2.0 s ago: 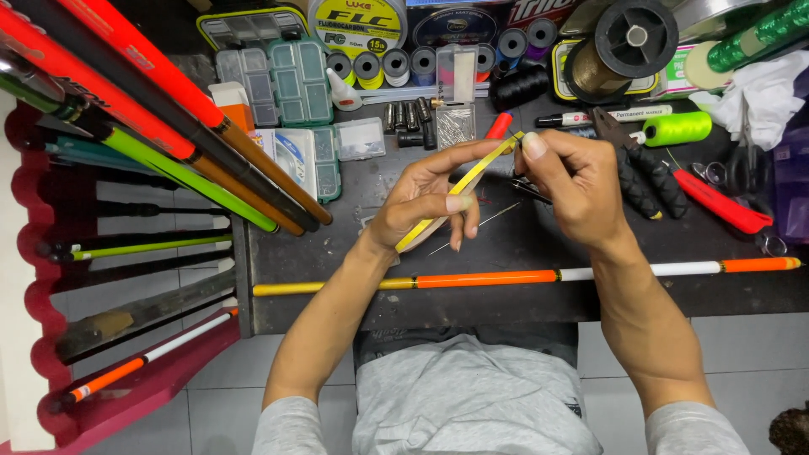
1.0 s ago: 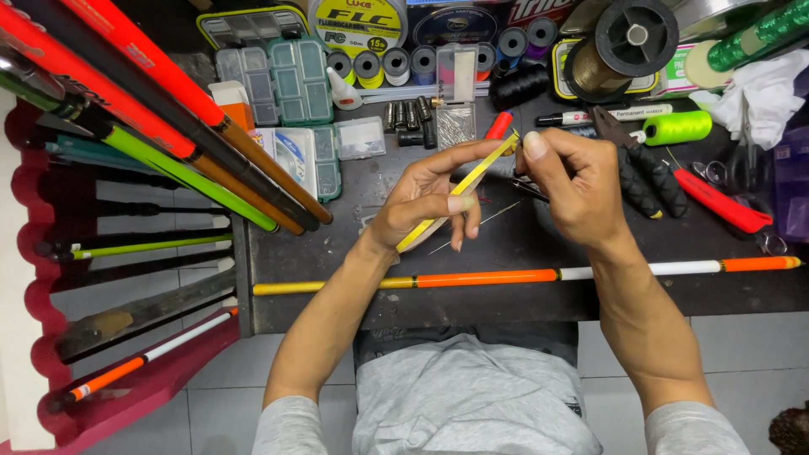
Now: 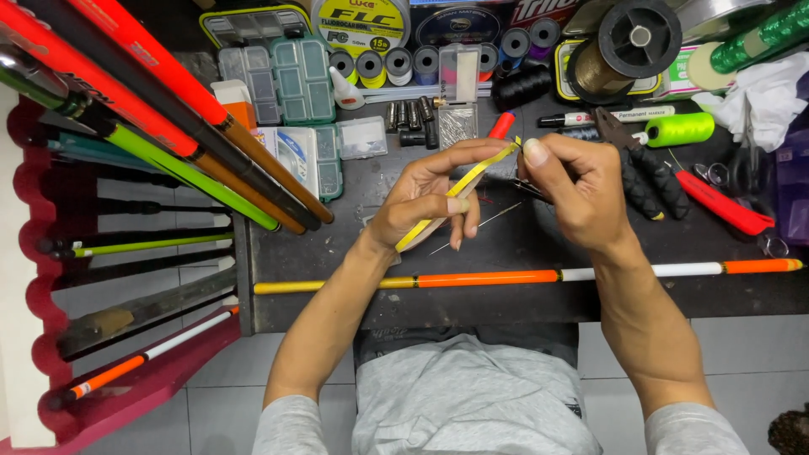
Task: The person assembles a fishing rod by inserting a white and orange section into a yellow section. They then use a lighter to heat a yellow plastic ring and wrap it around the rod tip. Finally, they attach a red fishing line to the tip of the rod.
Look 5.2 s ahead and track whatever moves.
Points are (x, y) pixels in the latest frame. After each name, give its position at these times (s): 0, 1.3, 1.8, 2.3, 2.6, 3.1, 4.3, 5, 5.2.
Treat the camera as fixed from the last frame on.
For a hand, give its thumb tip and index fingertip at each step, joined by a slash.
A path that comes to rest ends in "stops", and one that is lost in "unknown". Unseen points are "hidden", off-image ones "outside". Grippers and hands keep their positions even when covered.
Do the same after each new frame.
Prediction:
yellow tape roll: (453, 195) (435, 192) (435, 192) (435, 191) (436, 191) (438, 187) (461, 234) (526, 230) (627, 152)
black thread snips: (522, 147) (505, 150) (507, 157) (526, 161) (521, 163) (569, 140) (577, 187) stops
left hand: (460, 207)/(500, 150) (442, 204)/(479, 138) (442, 204)/(479, 137) (444, 206)/(479, 142) (446, 203)/(482, 134) (447, 197)/(481, 128) (479, 245)/(452, 176) (434, 261)/(412, 198) (410, 291)/(416, 231)
right hand: (526, 139)/(534, 193) (516, 138)/(510, 186) (523, 135)/(512, 192) (503, 145)/(521, 177) (492, 159)/(526, 184) (597, 121)/(541, 138) (478, 310)/(477, 281) (542, 301)/(538, 295) (607, 217)/(612, 205)

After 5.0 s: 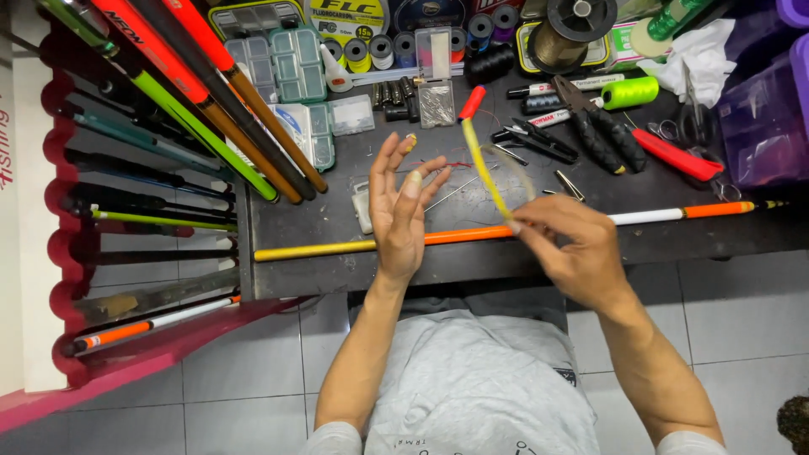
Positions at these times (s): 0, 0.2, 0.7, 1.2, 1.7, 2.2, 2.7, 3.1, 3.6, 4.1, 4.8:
yellow tape roll: (498, 174) (583, 107) (577, 117) stops
orange, white and yellow fishing rod: (508, 231) (508, 231) (508, 231) (508, 231) (508, 231) (519, 230) (521, 244) (502, 276) (446, 296) (436, 314) (441, 350)
left hand: (414, 185)/(394, 137) (394, 211)/(398, 166) (409, 244)/(439, 193) (442, 249)/(450, 192) (496, 236)/(488, 194) (512, 237)/(498, 221) (513, 246)/(498, 238) (466, 291)/(460, 275) (384, 366)/(380, 348) (392, 409)/(376, 383) (476, 265)/(457, 250)
right hand: (513, 223)/(508, 215) (567, 156)/(570, 144) (502, 218)/(495, 205) (495, 221)/(489, 207) (548, 203)/(551, 187) (639, 214)/(638, 203) (716, 244)/(709, 235) (788, 295)/(778, 283) (552, 215)/(541, 203) (470, 232)/(458, 236) (451, 309)/(436, 297)

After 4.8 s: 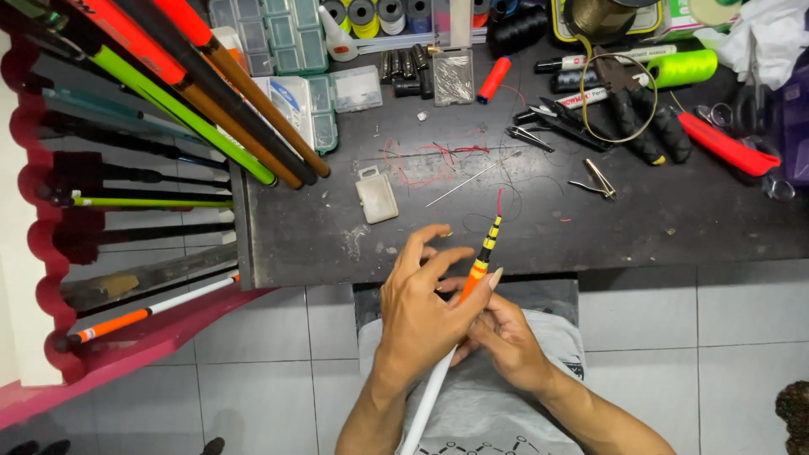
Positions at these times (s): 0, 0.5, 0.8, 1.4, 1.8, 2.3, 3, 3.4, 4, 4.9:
orange, white and yellow fishing rod: (449, 355) (438, 367) (444, 365) (443, 366) (439, 362) stops
left hand: (494, 278)/(473, 257) (476, 280)/(472, 264) (492, 281)/(480, 268) (513, 285)/(486, 261) (487, 255)/(484, 240) (474, 264)/(469, 244) (475, 265)/(471, 245) stops
right hand: (463, 319)/(446, 302) (470, 325)/(465, 286) (523, 254)/(529, 218) (513, 231)/(539, 180) (539, 230)/(554, 193) (526, 261)/(533, 235) (526, 264)/(532, 234) (522, 262)/(529, 232) (524, 265)/(527, 229) (499, 250)/(494, 224)

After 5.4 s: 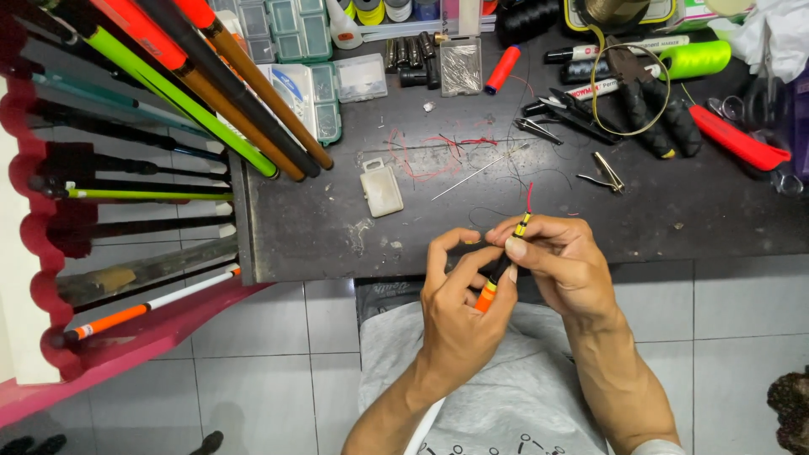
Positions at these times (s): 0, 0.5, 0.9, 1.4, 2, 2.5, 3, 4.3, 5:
left hand: (510, 272)/(505, 250) (508, 269)/(503, 248) (505, 260)/(505, 247) (495, 252)/(499, 243) (502, 253)/(504, 243) (504, 257)/(499, 247) (512, 262)/(506, 251) (505, 245)/(505, 237) (498, 247)/(495, 231)
right hand: (510, 246)/(505, 249) (508, 243)/(498, 239) (550, 211)/(532, 201) (512, 226)/(519, 207) (512, 224)/(523, 204) (527, 223)/(528, 207) (509, 239)/(505, 230) (553, 222)/(554, 196) (540, 244)/(549, 210)

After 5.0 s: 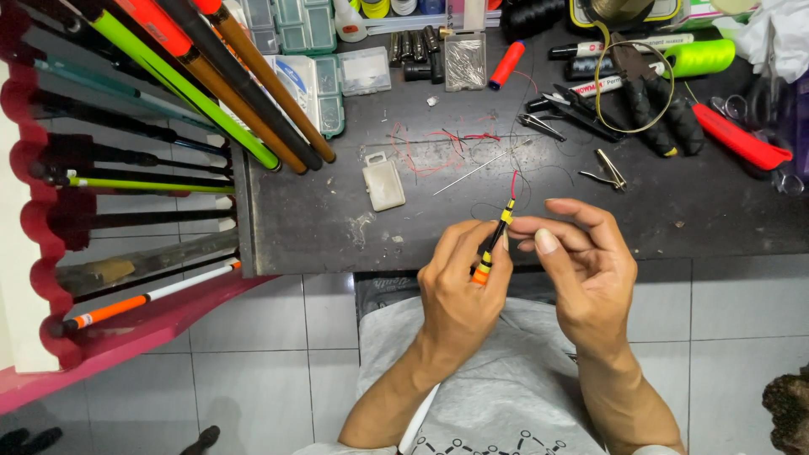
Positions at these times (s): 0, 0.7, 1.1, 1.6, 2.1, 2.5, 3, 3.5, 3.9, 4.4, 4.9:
left hand: (500, 240)/(497, 224) (504, 239)/(501, 226) (503, 240)/(500, 227) (511, 244)/(504, 232) (515, 249)/(507, 241) (515, 253)/(506, 240) (503, 250)/(500, 241) (503, 245)/(503, 248) (507, 251)/(508, 253) (521, 258)/(521, 261) (514, 254)/(510, 252)
right hand: (542, 237)/(551, 203) (550, 235)/(556, 196) (551, 236)/(557, 196) (516, 223)/(505, 209) (518, 226)/(511, 227) (516, 224)/(507, 227) (539, 208)/(512, 206) (520, 214)/(523, 194) (517, 216)/(528, 194) (505, 214)/(530, 191) (540, 205)/(552, 196)

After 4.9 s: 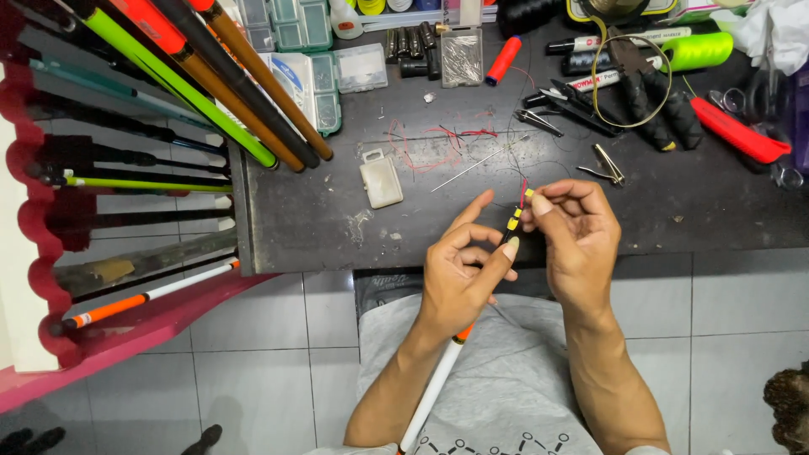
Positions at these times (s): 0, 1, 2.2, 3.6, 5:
left hand: (511, 249)/(508, 247) (508, 261)/(510, 227) (496, 240)/(497, 227) (496, 234)/(501, 211) (508, 242)/(496, 211)
right hand: (537, 200)/(549, 190) (533, 198)/(558, 168) (528, 226)/(542, 198) (534, 215)/(541, 183) (509, 218)/(505, 219)

